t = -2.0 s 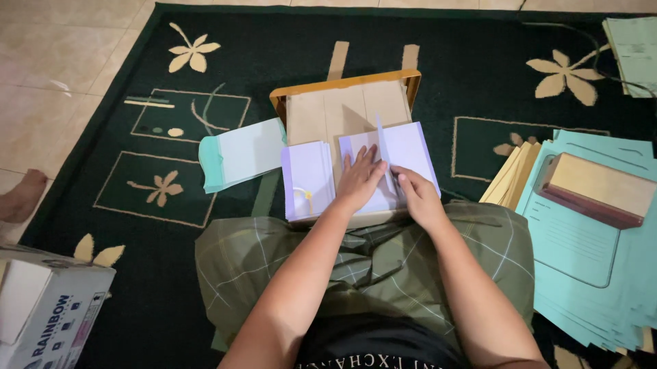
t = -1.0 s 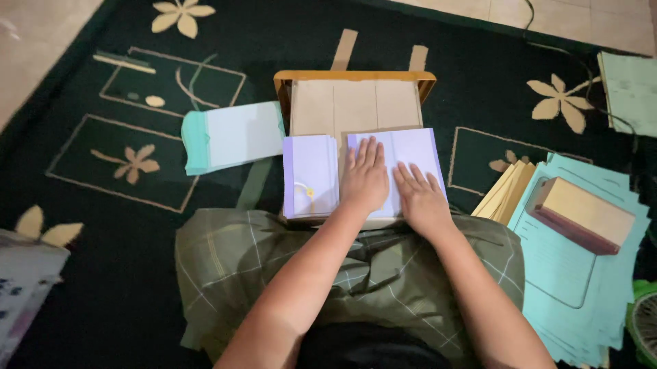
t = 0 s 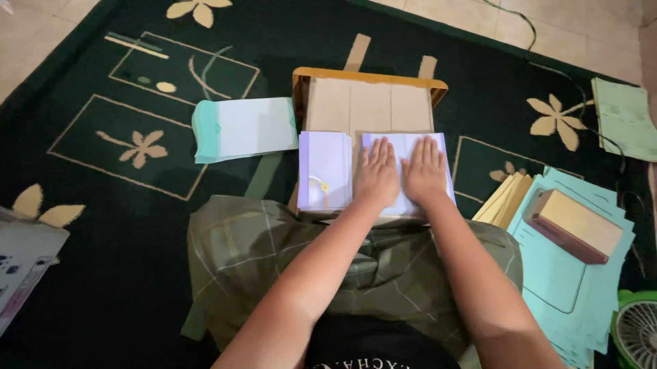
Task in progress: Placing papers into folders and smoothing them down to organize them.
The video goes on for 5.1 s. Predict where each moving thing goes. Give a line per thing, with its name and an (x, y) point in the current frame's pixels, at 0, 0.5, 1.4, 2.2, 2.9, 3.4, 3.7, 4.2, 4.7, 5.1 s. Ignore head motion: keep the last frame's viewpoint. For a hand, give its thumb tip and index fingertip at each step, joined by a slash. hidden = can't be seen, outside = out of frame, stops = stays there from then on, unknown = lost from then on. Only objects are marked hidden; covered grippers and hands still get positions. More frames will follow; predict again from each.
lavender paper card: (381, 172) (379, 175) (381, 174) (374, 151) (327, 165) stops
lavender paper card: hidden hidden hidden (425, 171) (425, 171) (425, 171) (425, 171) (414, 170) (398, 171) (391, 171)
left hand: (391, 171)/(389, 145) (389, 169)/(387, 144) (426, 213)/(423, 195) (397, 182)/(411, 167) (390, 200)/(393, 175) (419, 183)/(413, 155) (416, 182)/(415, 157) (408, 184)/(411, 165) (400, 166)/(401, 146) (398, 169)/(399, 144)
right hand: (403, 161)/(420, 141) (407, 145)/(425, 127) (474, 175)/(467, 161) (463, 171)/(461, 159) (429, 176)/(450, 160) (431, 185)/(453, 170) (432, 189)/(452, 173) (446, 175)/(417, 174) (413, 199)/(402, 184) (409, 187)/(401, 165)

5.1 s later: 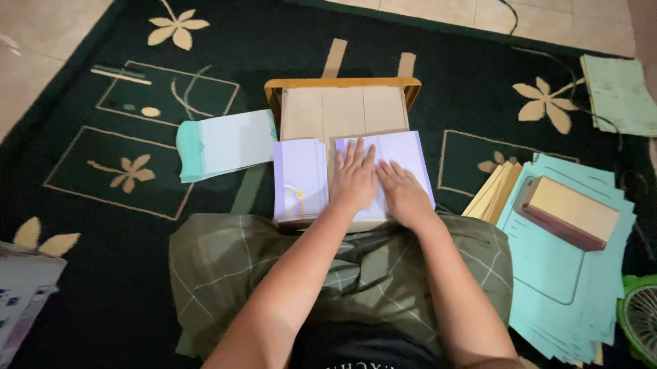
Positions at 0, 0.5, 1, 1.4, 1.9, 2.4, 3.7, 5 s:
lavender paper card: (361, 176) (356, 180) (357, 180) (359, 179) (360, 179) (363, 178) (305, 175) hidden
left hand: (373, 173)/(372, 147) (374, 179)/(364, 148) (370, 174)/(364, 148) (369, 175)/(365, 148) (369, 173)/(369, 150) (395, 219)/(400, 197) (325, 202)/(316, 173) (303, 190)/(281, 168)
right hand: (387, 189)/(377, 168) (377, 181)/(377, 159) (376, 173)/(376, 151) (380, 179)/(377, 156) (384, 188)/(389, 163) (418, 175)/(429, 159) (419, 172)/(420, 162) (319, 192)/(319, 170)

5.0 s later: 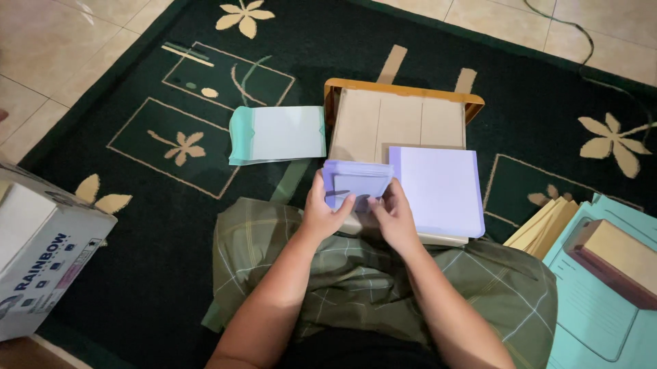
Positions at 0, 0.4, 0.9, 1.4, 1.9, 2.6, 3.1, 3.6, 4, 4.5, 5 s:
left hand: (356, 196)/(338, 171) (356, 198)/(346, 179) (352, 197)/(347, 183) (349, 190)/(343, 177) (330, 181)/(325, 170) (330, 184)/(325, 174) (331, 184)/(327, 173) (333, 184)/(325, 170) (446, 206)/(447, 181) (445, 211)/(444, 188) (443, 208)/(442, 193)
right hand: (369, 200)/(374, 179) (371, 202)/(381, 176) (370, 198)/(373, 185) (371, 195)/(373, 185) (365, 198)/(378, 174) (361, 203)/(367, 180) (339, 216)/(363, 179) (378, 201)/(399, 176) (469, 216)/(493, 201) (467, 214)/(480, 202) (468, 212)/(492, 195)

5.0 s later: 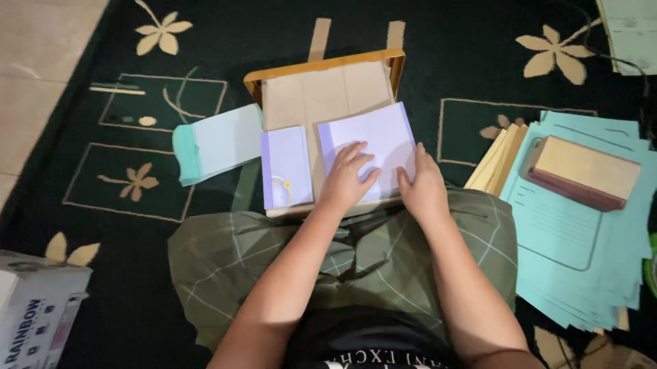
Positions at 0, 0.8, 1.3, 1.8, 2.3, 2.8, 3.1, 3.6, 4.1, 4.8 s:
lavender paper card: (369, 155) (367, 152) (354, 155) (344, 163) (352, 157) (353, 164) (346, 163) stops
left hand: (377, 172)/(373, 157) (374, 166)/(373, 158) (327, 149)/(344, 136) (356, 158)/(351, 134) (363, 155)/(346, 131) (358, 149)/(348, 130) (368, 162)/(346, 130) (353, 158)/(345, 132) stops
right hand: (400, 169)/(419, 146) (391, 173)/(406, 145) (372, 178)/(368, 169) (380, 178)/(365, 157) (368, 156)/(365, 131) (358, 147)/(357, 121) (367, 164)/(364, 137) (367, 124)/(382, 100) (362, 114)/(370, 91) (377, 172)/(384, 143)

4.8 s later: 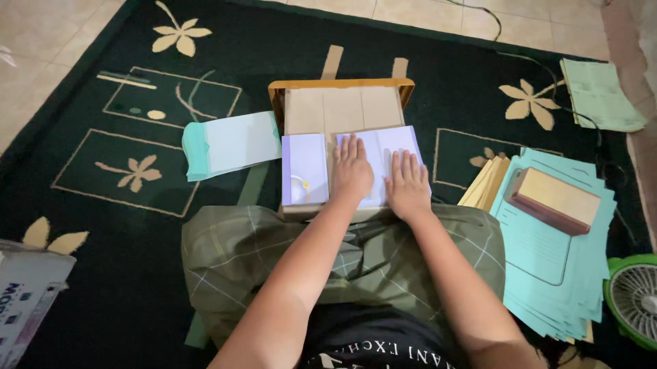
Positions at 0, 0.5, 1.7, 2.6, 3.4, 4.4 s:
lavender paper card: (360, 169) (362, 165) (307, 164) stops
lavender paper card: hidden hidden (386, 163) (386, 163) (386, 163) (374, 156)
left hand: (363, 164)/(360, 142) (401, 191)/(401, 178) (320, 189)/(329, 169) (358, 190)/(363, 168) (391, 175)/(392, 157) (367, 152)/(371, 154)
right hand: (388, 179)/(396, 154) (446, 165)/(444, 151) (426, 164)/(419, 159) (412, 168)/(410, 165) (416, 181)/(422, 170) (396, 193)/(386, 177)

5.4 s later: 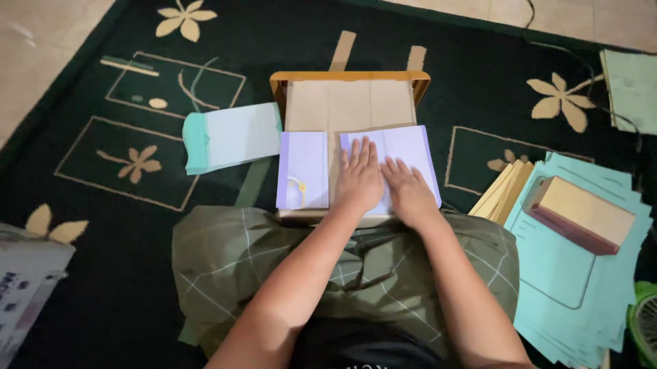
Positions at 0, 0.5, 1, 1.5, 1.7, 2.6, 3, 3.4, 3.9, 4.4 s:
lavender paper card: (364, 171) (365, 174) (365, 174) (365, 173) (365, 173) (368, 171) (366, 169) (339, 157) (308, 164) (309, 165)
left hand: (378, 170)/(374, 145) (372, 171)/(366, 145) (372, 170)/(366, 144) (371, 170)/(365, 146) (371, 170)/(364, 145) (407, 213)/(402, 196) (389, 193)/(397, 185) (335, 182)/(349, 163) (309, 196)/(319, 176) (313, 198)/(325, 178)
right hand: (394, 189)/(381, 165) (395, 187)/(383, 162) (382, 163)/(380, 139) (378, 148)/(379, 127) (380, 150)/(386, 127) (424, 172)/(433, 158) stops

